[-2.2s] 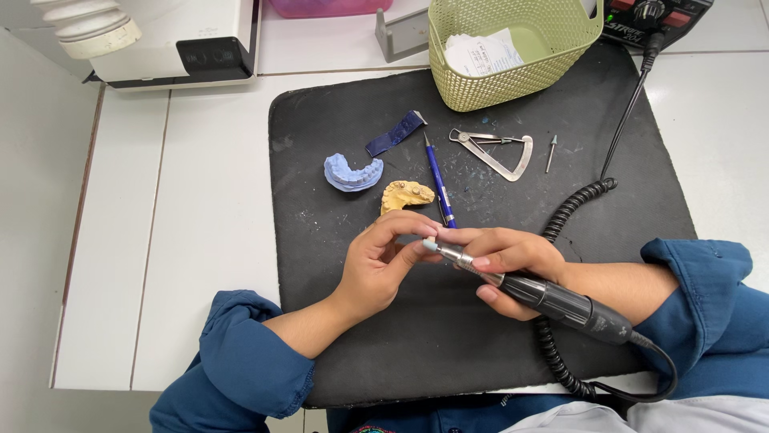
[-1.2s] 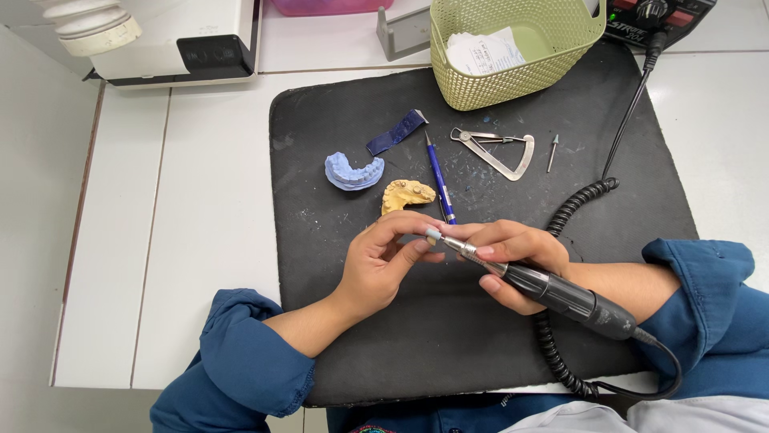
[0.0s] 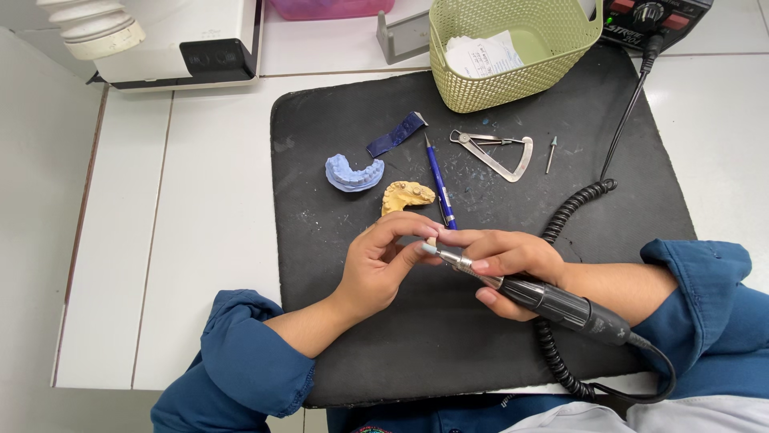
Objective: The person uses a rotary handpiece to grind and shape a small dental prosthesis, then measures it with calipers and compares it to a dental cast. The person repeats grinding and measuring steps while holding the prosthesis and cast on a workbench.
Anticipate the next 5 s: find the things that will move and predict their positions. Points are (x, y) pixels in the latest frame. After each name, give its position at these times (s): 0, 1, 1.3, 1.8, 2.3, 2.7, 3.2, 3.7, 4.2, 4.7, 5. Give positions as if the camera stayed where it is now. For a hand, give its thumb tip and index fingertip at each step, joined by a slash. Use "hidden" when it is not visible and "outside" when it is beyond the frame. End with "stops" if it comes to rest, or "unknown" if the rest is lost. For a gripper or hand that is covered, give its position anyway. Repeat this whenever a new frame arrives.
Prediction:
black rotary handpiece: (541, 298) (542, 288) (541, 282) (542, 278) (544, 283) (544, 281) (544, 282) (543, 282) (543, 290) (545, 283) (540, 294)
left hand: (424, 247)/(433, 235) (424, 247)/(416, 225) (424, 245)/(413, 223) (424, 243)/(412, 216) (424, 240)/(430, 223) stops
right hand: (482, 285)/(477, 262) (484, 278)/(482, 250) (484, 273)/(482, 245) (484, 268)/(484, 239) (487, 276)/(483, 247) (487, 272)/(485, 246) (487, 275)/(482, 249) (483, 278)/(480, 250) (485, 281)/(483, 253) (488, 271)/(487, 241) (482, 281)/(478, 255)

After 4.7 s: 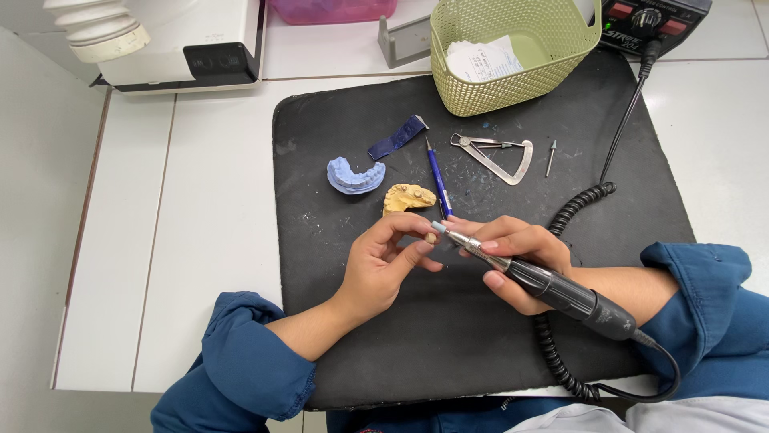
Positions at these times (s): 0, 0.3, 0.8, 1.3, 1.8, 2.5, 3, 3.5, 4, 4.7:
right hand: (489, 273)/(488, 243) (483, 283)/(479, 257) (480, 284)/(476, 261) (484, 285)/(480, 260) (486, 284)/(485, 256) (485, 287)/(482, 258) (486, 288)/(482, 261) (494, 271)/(494, 241) (495, 277)/(489, 249) (493, 279)/(488, 251)

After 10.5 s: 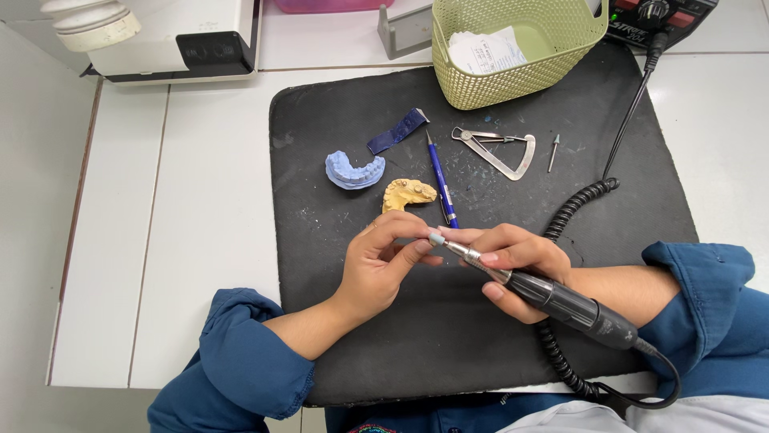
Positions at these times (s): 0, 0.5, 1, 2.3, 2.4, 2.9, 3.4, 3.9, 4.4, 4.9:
small ivory dental crown: (434, 242) (434, 241) (436, 257) (431, 236) stops
left hand: (426, 247)/(434, 236) (426, 247)/(436, 236) (442, 261)/(451, 256) (424, 241)/(432, 231) stops
right hand: (488, 287)/(488, 260) (491, 271)/(493, 244) (484, 292)/(483, 271) (485, 277)/(487, 252) (485, 279)/(486, 254) (485, 278)/(484, 253) (484, 282)/(485, 255) (484, 280)/(485, 253) (488, 276)/(487, 248) (485, 281)/(486, 254)

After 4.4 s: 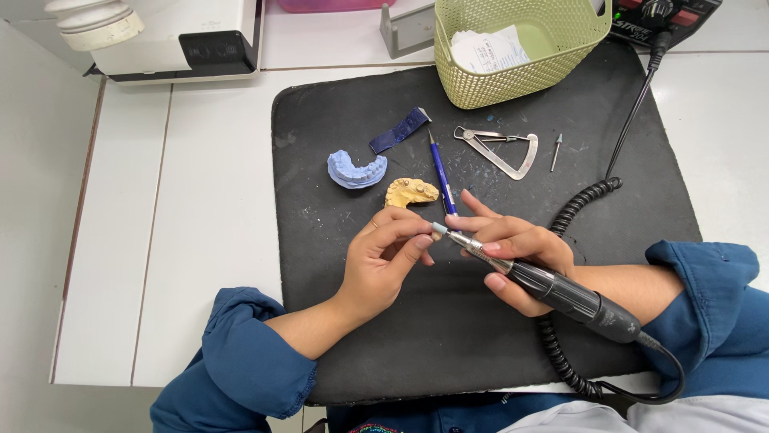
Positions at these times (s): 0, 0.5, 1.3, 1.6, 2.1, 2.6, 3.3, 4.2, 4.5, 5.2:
black rotary handpiece: (549, 286) (548, 286) (546, 286) (545, 289) (544, 294) (544, 288) (548, 294) (543, 279) (552, 255) (544, 281)
left hand: (425, 241)/(434, 232) (425, 240)/(432, 230) (426, 240)/(431, 232) (424, 241)/(431, 235) (424, 241)/(431, 231) (424, 241)/(432, 231) (427, 239)/(435, 229) (427, 236)/(436, 225) (422, 231)/(435, 216) (420, 230)/(429, 204)
right hand: (490, 275)/(489, 247) (487, 281)/(488, 254) (486, 281)/(488, 254) (485, 278)/(485, 252) (486, 281)/(487, 254) (485, 282)/(486, 252) (490, 283)/(494, 254) (486, 264)/(491, 237) (493, 235)/(498, 210) (486, 264)/(493, 239)

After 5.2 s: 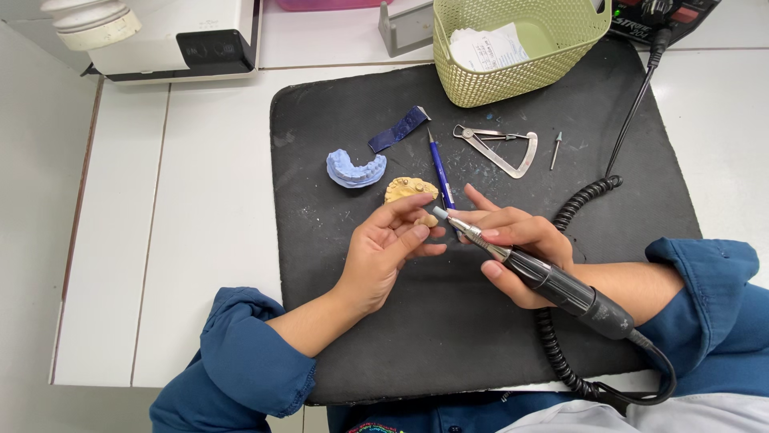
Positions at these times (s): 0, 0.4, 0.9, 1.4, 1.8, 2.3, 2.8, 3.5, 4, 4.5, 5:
black rotary handpiece: (544, 279) (540, 282) (541, 283) (537, 291) (538, 285) (541, 286) (538, 292) (544, 292) (548, 292) (547, 304) (545, 304)
small ivory dental crown: (429, 221) (431, 227) (431, 228) (431, 230) (430, 228) (430, 229) (430, 232) (436, 242) stops
left hand: (419, 228)/(428, 203) (423, 231)/(433, 220) (421, 232)/(434, 221) (422, 233)/(437, 222) (422, 233)/(435, 222) (421, 233)/(436, 220) (421, 232)/(440, 223) (426, 240)/(448, 238) (423, 240)/(449, 238) (425, 241)/(447, 237) (424, 241)/(443, 233)
right hand: (486, 262)/(493, 237) (478, 267)/(480, 240) (478, 272)/(477, 244) (477, 276)/(478, 252) (477, 272)/(478, 247) (481, 271)/(483, 243) (478, 279)/(479, 252) (487, 284)/(488, 259) (490, 278)/(494, 253) (491, 288)/(490, 265) (488, 289)/(488, 267)

